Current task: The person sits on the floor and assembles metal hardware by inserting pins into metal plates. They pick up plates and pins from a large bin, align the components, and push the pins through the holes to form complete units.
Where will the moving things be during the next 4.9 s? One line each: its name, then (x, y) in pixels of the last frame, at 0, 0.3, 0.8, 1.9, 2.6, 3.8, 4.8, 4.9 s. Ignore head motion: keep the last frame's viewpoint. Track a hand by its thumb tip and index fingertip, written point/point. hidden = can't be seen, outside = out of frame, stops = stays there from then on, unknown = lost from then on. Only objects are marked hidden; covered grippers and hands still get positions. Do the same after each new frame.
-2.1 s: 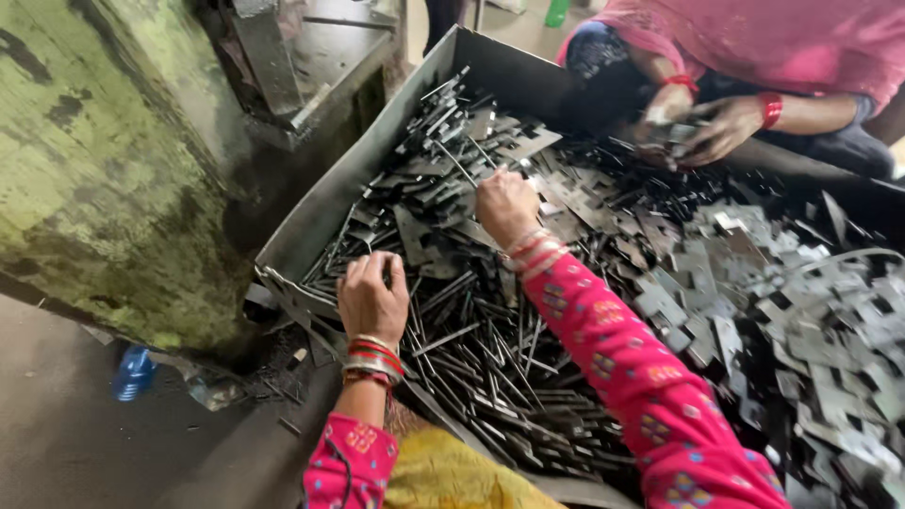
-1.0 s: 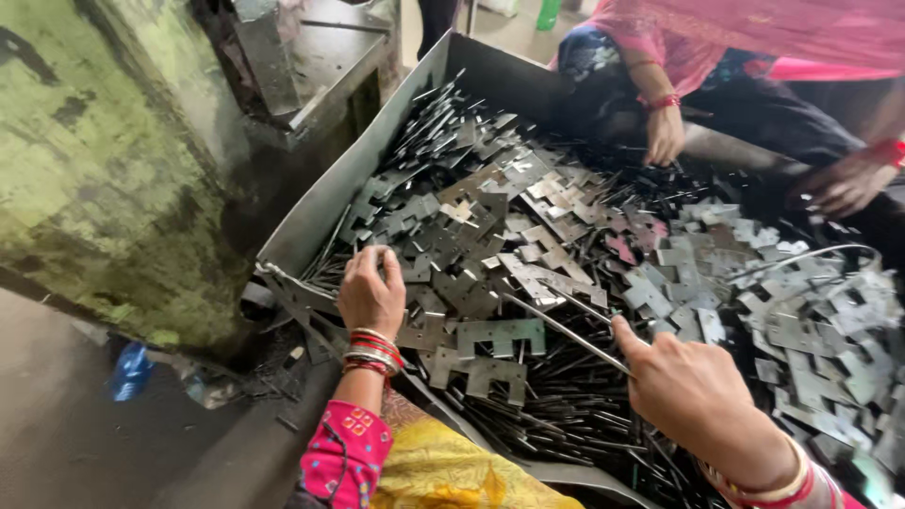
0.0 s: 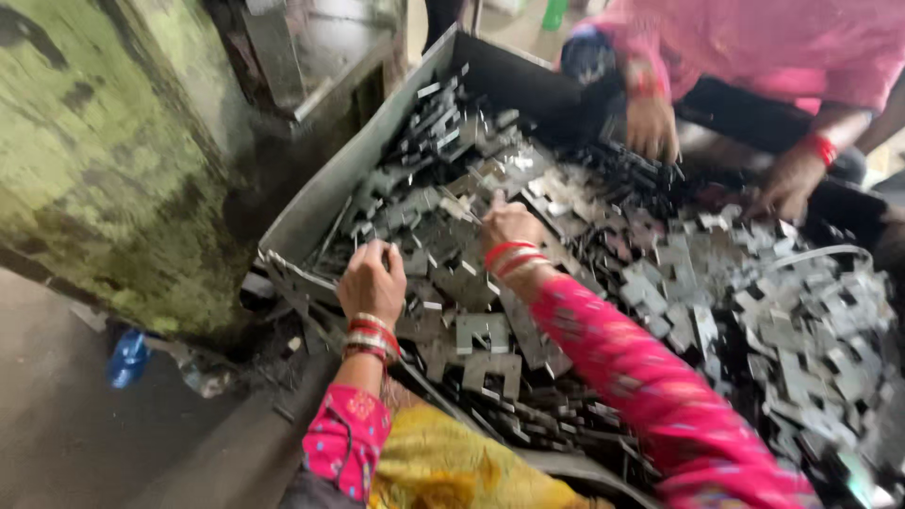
U-shaped wire rake: (562, 319) (537, 297) (595, 335) outside (740, 371) outside stops
notched metal hinge plate: hidden hidden hidden hidden hidden hidden (526, 249) (523, 277)
left hand: (392, 246)/(384, 255) (395, 245)/(389, 253) (402, 255)/(392, 263) (837, 407)/(900, 399) (649, 367)/(716, 340) (567, 312)/(557, 298) (506, 270)/(518, 237) (517, 285)/(535, 248)
right hand: (501, 232)/(502, 191) (591, 341)/(581, 289) (612, 396)/(625, 355) outside (711, 489)/(787, 458) (730, 449)/(769, 418) (701, 433)/(723, 402) (702, 440)/(731, 419)

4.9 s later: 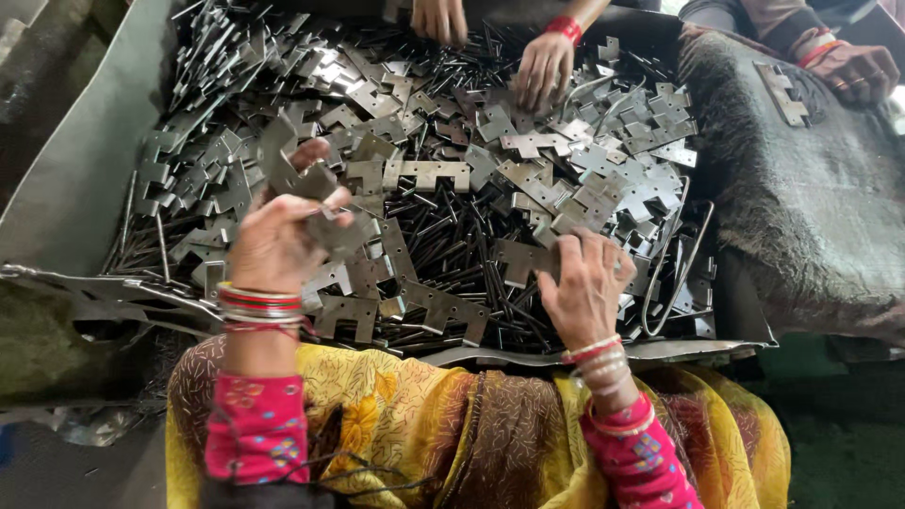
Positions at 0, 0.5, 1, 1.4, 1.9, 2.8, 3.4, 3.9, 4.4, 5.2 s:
notched metal hinge plate: (311, 184) (440, 232) (479, 238) (521, 300) (458, 270) (701, 191) (824, 198) (824, 198) (824, 198) hidden
notched metal hinge plate: (526, 260) (547, 281) (561, 281) (577, 271) (557, 243) (709, 193) (838, 203) (838, 203) (838, 203) hidden
notched metal hinge plate: hidden hidden hidden hidden hidden (388, 264) (412, 261) (327, 154) (432, 216) (410, 239)
notched metal hinge plate: hidden hidden hidden hidden hidden hidden hidden (587, 305) (574, 309) (557, 282)
thin metal pin: hidden hidden hidden hidden (472, 278) (659, 248) (846, 218) (846, 218) (846, 218) hidden
left hand: (313, 194)/(320, 147) (456, 242)/(440, 233) (489, 251)/(473, 257) (513, 303)/(508, 296) (461, 235)/(480, 239) (384, 228)/(364, 227) (403, 230)/(398, 227) (328, 177)/(310, 137) (453, 244)/(447, 226) (422, 216)/(432, 216)
right hand: (544, 273)/(559, 246) (547, 296)/(568, 300) (564, 294)/(576, 295) (585, 297)/(589, 298) (556, 274)/(556, 265) (719, 222)/(722, 224) (761, 224)/(786, 216) (565, 321)/(584, 293) (588, 329)/(601, 321) (581, 318)/(580, 310)

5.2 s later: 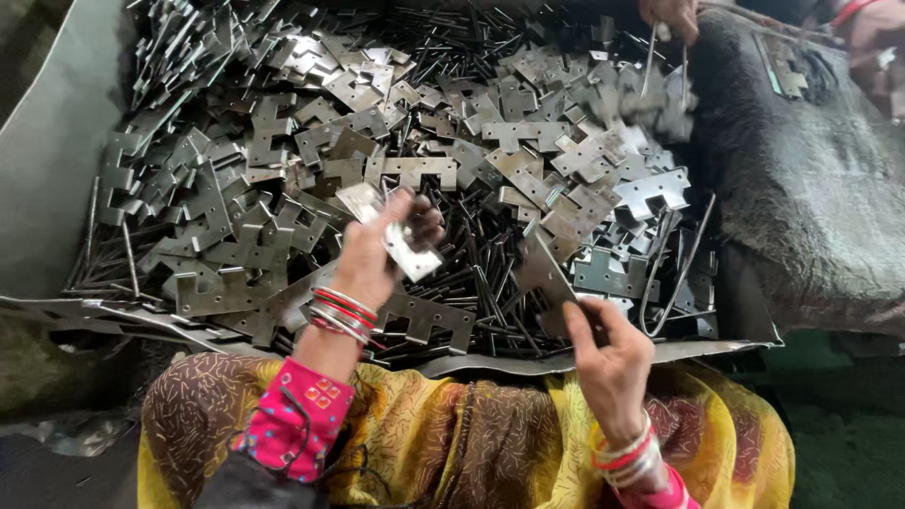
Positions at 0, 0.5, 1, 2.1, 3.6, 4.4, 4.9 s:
notched metal hinge plate: (389, 230) (435, 268) (594, 217) (816, 172) hidden hidden hidden
notched metal hinge plate: (546, 276) (447, 275) (607, 221) (829, 176) hidden hidden hidden
notched metal hinge plate: (428, 321) hidden hidden (345, 211) (435, 267) (821, 178) (841, 167)
notched metal hinge plate: hidden hidden hidden (571, 221) (455, 272) (840, 181) (855, 172)
notched metal hinge plate: hidden hidden hidden (384, 257) (384, 257) (403, 272) (470, 236)
thin metal pin: (410, 229) (447, 268) hidden (839, 192) hidden hidden hidden
thin metal pin: hidden hidden hidden hidden (457, 300) (842, 194) (861, 196)
left hand: (402, 204)/(413, 204) (409, 215)/(453, 224) (466, 282)/(450, 266) (338, 167)/(359, 167) (438, 232)/(472, 241) (387, 244)/(363, 219) (403, 213)/(391, 193)
right hand: (572, 309)/(570, 300) (455, 307)/(472, 282) (633, 253)/(629, 247) (591, 235)/(577, 203) (498, 279)/(499, 258) (833, 182)/(839, 182) (651, 235)/(679, 214)

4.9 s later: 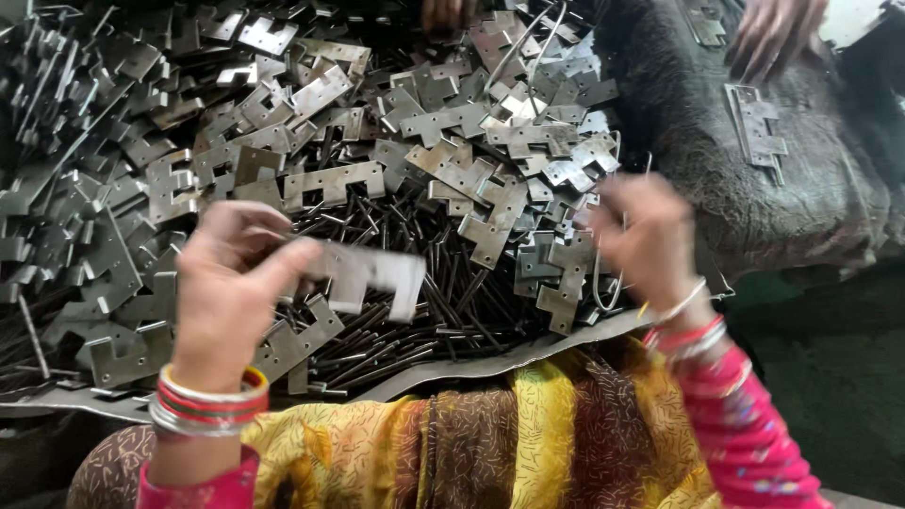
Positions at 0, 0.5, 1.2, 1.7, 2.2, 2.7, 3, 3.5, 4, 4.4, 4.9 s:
notched metal hinge plate: (361, 276) (297, 276) (287, 267) (355, 298) (512, 214) (732, 120) (732, 120) hidden hidden hidden hidden
notched metal hinge plate: hidden (514, 219) (504, 250) (380, 307) (525, 217) (745, 124) (745, 124) hidden hidden hidden hidden
notched metal hinge plate: hidden hidden hidden hidden hidden (328, 314) (316, 282) (299, 272) (479, 325) (421, 286) (346, 282)
thin metal pin: hidden hidden (343, 258) (396, 285) (511, 243) (659, 190) (770, 150) hidden hidden hidden hidden
left hand: (304, 249)/(288, 228) (323, 254)/(349, 251) (323, 236)/(332, 234) (365, 263)/(391, 259) (344, 289)/(322, 275) (348, 331)/(324, 301) (285, 257)/(268, 230) (325, 271)/(338, 260) (455, 334)/(451, 330) (422, 315)/(413, 300) (342, 247)/(372, 244)
right hand: (581, 219)/(605, 193) (545, 227)/(531, 212) (537, 275)/(538, 256) (416, 330)/(427, 286) (565, 252)/(559, 257) (764, 117)/(797, 111) (595, 217)/(607, 200) (501, 273)/(519, 283) (530, 305)/(503, 268) (517, 289)/(517, 285) (505, 217)/(508, 220)

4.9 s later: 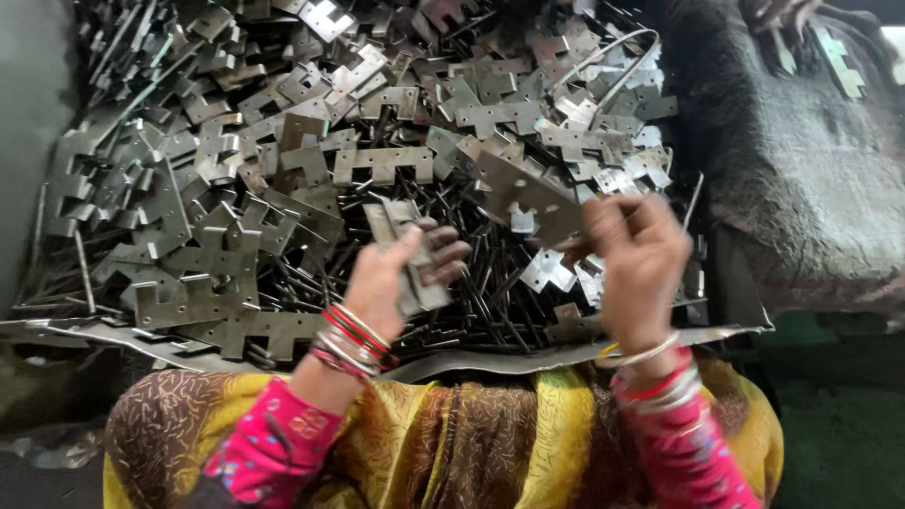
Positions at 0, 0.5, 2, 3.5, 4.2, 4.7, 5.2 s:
notched metal hinge plate: (406, 257) (469, 272) hidden hidden hidden hidden hidden
notched metal hinge plate: (530, 201) (483, 300) hidden hidden hidden hidden hidden
notched metal hinge plate: hidden hidden (293, 188) (643, 202) (839, 182) stops
notched metal hinge plate: hidden hidden (502, 119) (654, 204) (855, 187) stops
notched metal hinge plate: hidden hidden hidden hidden (317, 171) (268, 179) (289, 249)
thin metal pin: (407, 262) (487, 264) hidden hidden hidden hidden hidden
left hand: (408, 223)/(434, 224) (467, 244)/(490, 242) (321, 193)/(332, 167) (402, 224)/(409, 211) (323, 217)/(320, 205) (290, 193)/(288, 149) (309, 260)/(289, 252)
right hand: (580, 214)/(582, 217) (501, 299)/(491, 280) (527, 132)/(518, 136) (668, 234)/(666, 228) (601, 195)/(622, 167) (453, 216)/(457, 177) (435, 272)/(441, 203)

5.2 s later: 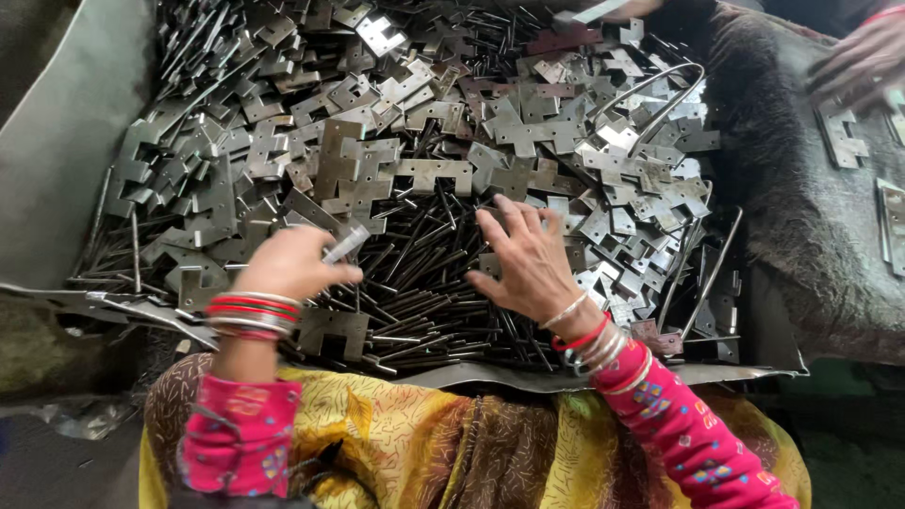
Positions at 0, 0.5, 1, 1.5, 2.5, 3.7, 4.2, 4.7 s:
notched metal hinge plate: (344, 243) (382, 234) (335, 223) (435, 271) (888, 203) (891, 214) stops
notched metal hinge plate: (492, 264) (508, 280) (511, 288) (452, 285) (900, 206) (904, 219) stops
notched metal hinge plate: (368, 180) (368, 180) (368, 180) (368, 180) (379, 178) (410, 197) (410, 188) (365, 214)
notched metal hinge plate: hidden hidden hidden hidden hidden (522, 272) (526, 297) (535, 231)
thin metal pin: hidden hidden (375, 251) (462, 301) hidden hidden hidden hidden
left hand: (354, 257)/(336, 249) (395, 258)/(371, 239) (363, 196)/(377, 190) (431, 227)/(470, 231) (391, 200)/(362, 190) (399, 218)/(403, 188) (408, 203)/(394, 175) (380, 185)/(398, 185)
right hand: (471, 280)/(483, 214) (531, 287)/(541, 270) (522, 307)/(537, 296) (490, 289)/(492, 269) (858, 205)/(873, 200) (551, 287)/(563, 270) (541, 322)/(554, 307) (545, 273)/(547, 262)

